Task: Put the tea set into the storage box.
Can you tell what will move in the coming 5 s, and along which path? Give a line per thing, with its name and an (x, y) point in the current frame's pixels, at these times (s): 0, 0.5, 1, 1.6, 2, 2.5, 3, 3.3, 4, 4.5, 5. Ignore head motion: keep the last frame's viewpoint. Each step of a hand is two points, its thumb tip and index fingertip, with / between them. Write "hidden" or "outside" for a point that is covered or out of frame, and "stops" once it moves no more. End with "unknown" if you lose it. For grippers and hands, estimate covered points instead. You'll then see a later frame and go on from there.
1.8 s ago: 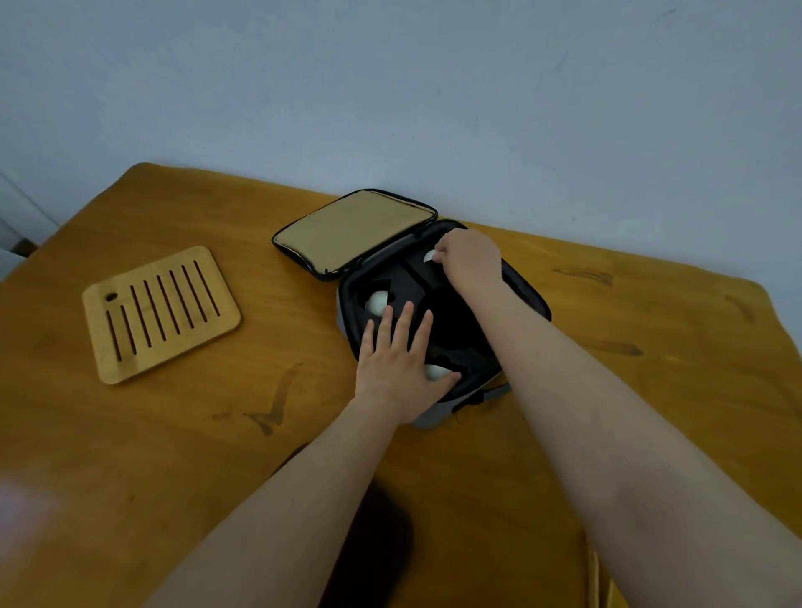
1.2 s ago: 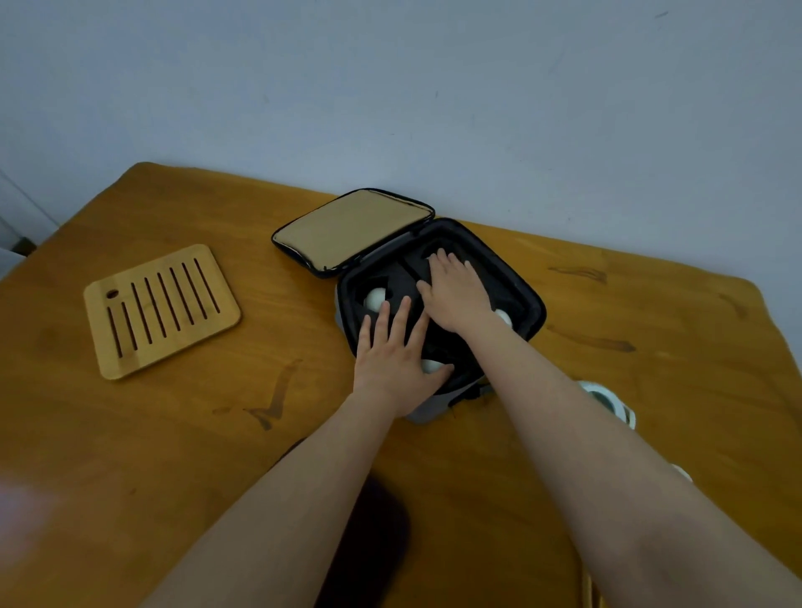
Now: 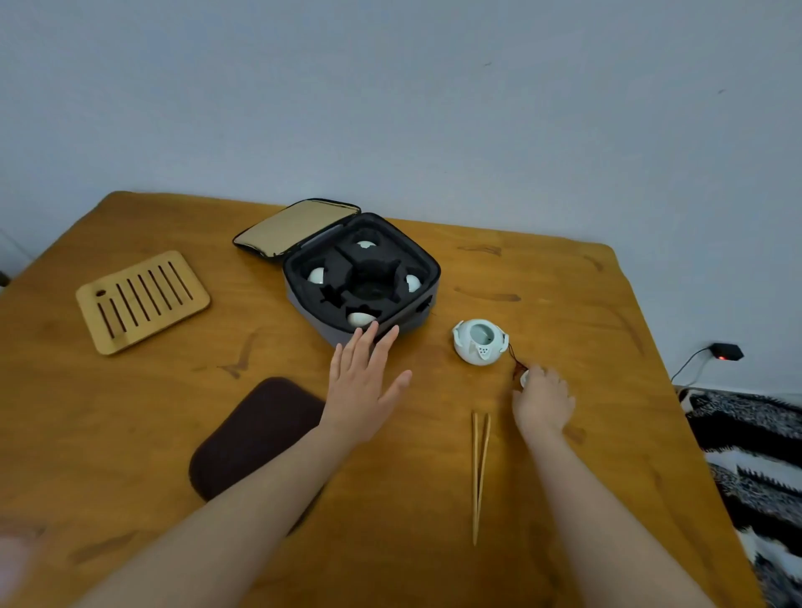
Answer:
white ceramic teapot: (480, 342) (480, 342) (480, 342) (480, 342) (470, 338) (468, 339) (462, 301) (385, 266) (365, 283) (367, 288) (366, 290)
white teapot lid: (525, 377) (528, 346) (482, 331) (475, 335) (470, 333) (467, 335) (463, 295) (385, 262) (364, 279) (366, 285) (366, 287)
left hand: (406, 370)/(393, 327) (431, 389)/(413, 346) (408, 395)/(386, 354) (391, 412)/(367, 370) (384, 412)/(358, 371) (368, 392)/(351, 341) (337, 378)/(330, 326) (323, 394)/(311, 354) (324, 429)/(317, 396) stops
right hand: (520, 391)/(533, 375) (521, 354)/(524, 347) (479, 329)/(478, 322) (475, 327)/(490, 323) (454, 350)/(473, 319) (457, 360)/(467, 321) (451, 321)/(458, 280) (386, 290)/(376, 244) (368, 299)/(351, 266) (367, 296)/(353, 270) (361, 295)/(360, 271)

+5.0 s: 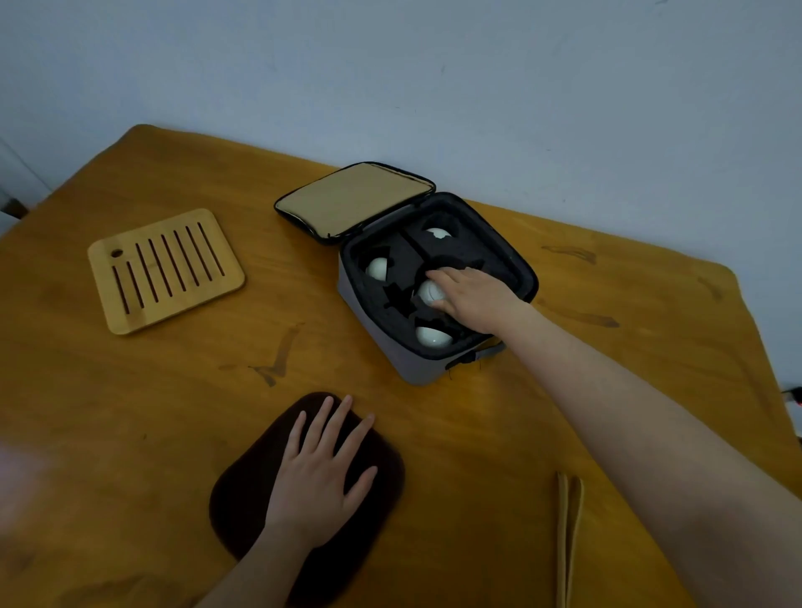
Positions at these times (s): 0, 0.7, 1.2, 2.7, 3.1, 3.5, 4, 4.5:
slotted bamboo tea tray: (167, 271) (167, 271) (160, 268) (380, 252) (436, 262) (436, 273) (438, 275) (474, 262)
left hand: (373, 465)/(367, 418) (369, 461)/(362, 415) (146, 321)/(111, 321) (368, 294)/(350, 278) (435, 304)/(410, 287) (444, 299)/(411, 297) (410, 313)/(395, 288) (297, 466)/(258, 427)
right hand: (430, 300)/(429, 267) (414, 363)/(423, 331) (397, 399)/(411, 336) (359, 472)/(370, 403) (424, 523)/(442, 475) (429, 519)/(452, 466) (388, 539)/(382, 476) (363, 514)/(394, 454)

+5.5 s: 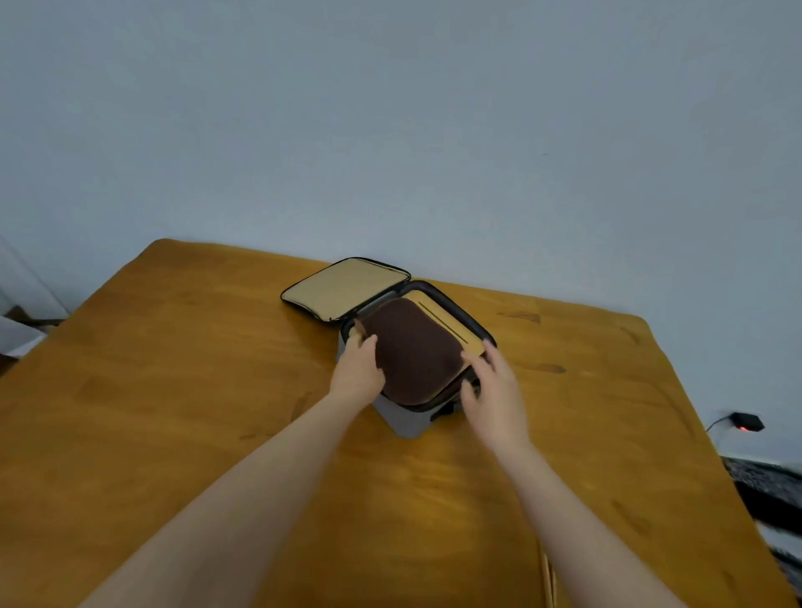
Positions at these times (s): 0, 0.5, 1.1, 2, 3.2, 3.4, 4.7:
gray zippered tea set case: (416, 355) (416, 355) (416, 355) (416, 355) (407, 382) (393, 397) (393, 396)
bamboo tongs: (549, 580) (549, 580) (578, 561) (494, 354) (452, 361) stops
left hand: (382, 368)/(373, 333) (405, 378)/(384, 352) (398, 375)/(366, 340) (407, 383)/(378, 350) (350, 401)/(338, 372) (328, 410)/(322, 385) (345, 305)/(344, 302)
right hand: (467, 381)/(463, 352) (539, 517)/(533, 498) (537, 553)/(564, 554) (490, 372)/(496, 381) (461, 366)/(475, 359) (447, 393)/(462, 370) (435, 440)/(436, 410)

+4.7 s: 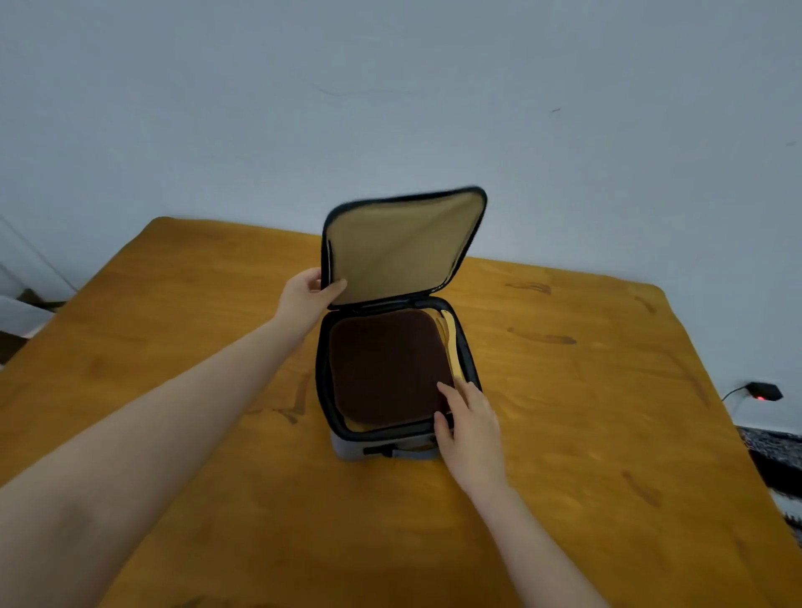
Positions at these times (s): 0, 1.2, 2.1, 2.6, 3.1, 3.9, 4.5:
gray zippered tea set case: (395, 370) (407, 373) (403, 371) (404, 371) (400, 375) (402, 382) (409, 384)
left hand: (343, 278)/(342, 275) (320, 317)/(341, 290) (280, 337)/(306, 334) (288, 413)/(316, 403) (294, 448)/(305, 434) (365, 471)/(366, 468) (445, 440)/(444, 458)
right hand: (438, 413)/(439, 383) (358, 366)/(374, 347) (355, 362)/(369, 328) (357, 360)/(371, 327) (400, 367)/(413, 327) (430, 422)/(458, 376) (466, 423)/(486, 458)

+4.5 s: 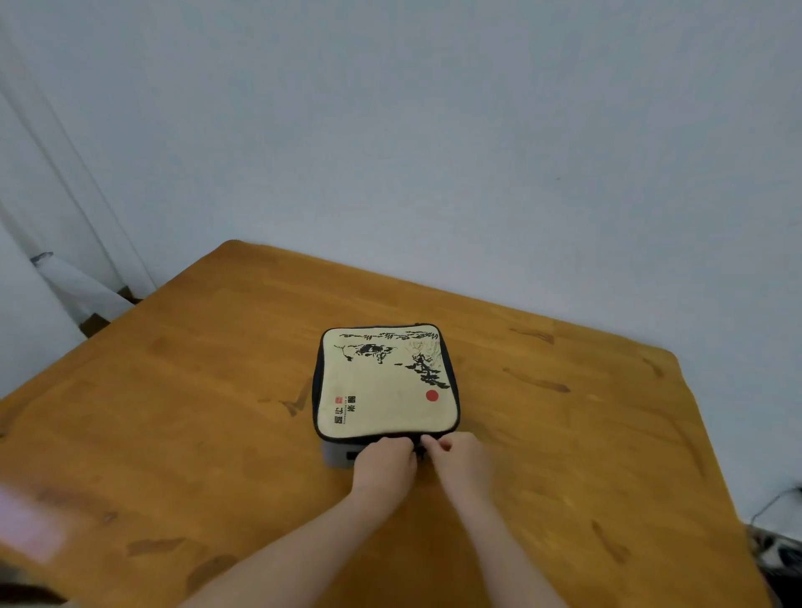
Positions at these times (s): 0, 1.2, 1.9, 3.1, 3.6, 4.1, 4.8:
gray zippered tea set case: (386, 389) (389, 392) (393, 401) (390, 394) (406, 396) (357, 309) (259, 271)
left hand: (410, 445)/(408, 462) (397, 425)/(398, 370) (396, 427)/(408, 370) (329, 400)/(310, 381) (333, 413)/(328, 408) (279, 312)/(274, 302) (192, 261)/(187, 252)
right hand: (431, 432)/(440, 465) (471, 411)/(478, 428) (451, 327)/(456, 333) (447, 399)/(453, 410) (473, 421)/(469, 425) (397, 331)/(390, 334) (272, 286)/(284, 274)

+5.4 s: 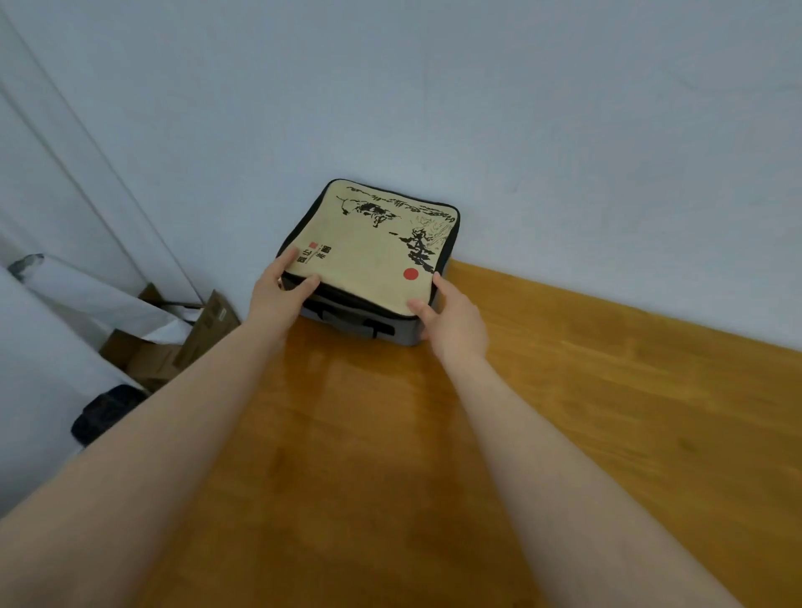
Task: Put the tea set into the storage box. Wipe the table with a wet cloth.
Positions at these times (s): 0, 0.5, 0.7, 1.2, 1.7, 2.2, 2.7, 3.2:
left hand: (314, 276)/(296, 248) (307, 346)/(290, 295) (324, 422)/(315, 347) outside unknown
right hand: (411, 293)/(435, 268) (445, 356)/(437, 314) (442, 420)/(430, 373) outside outside outside outside outside

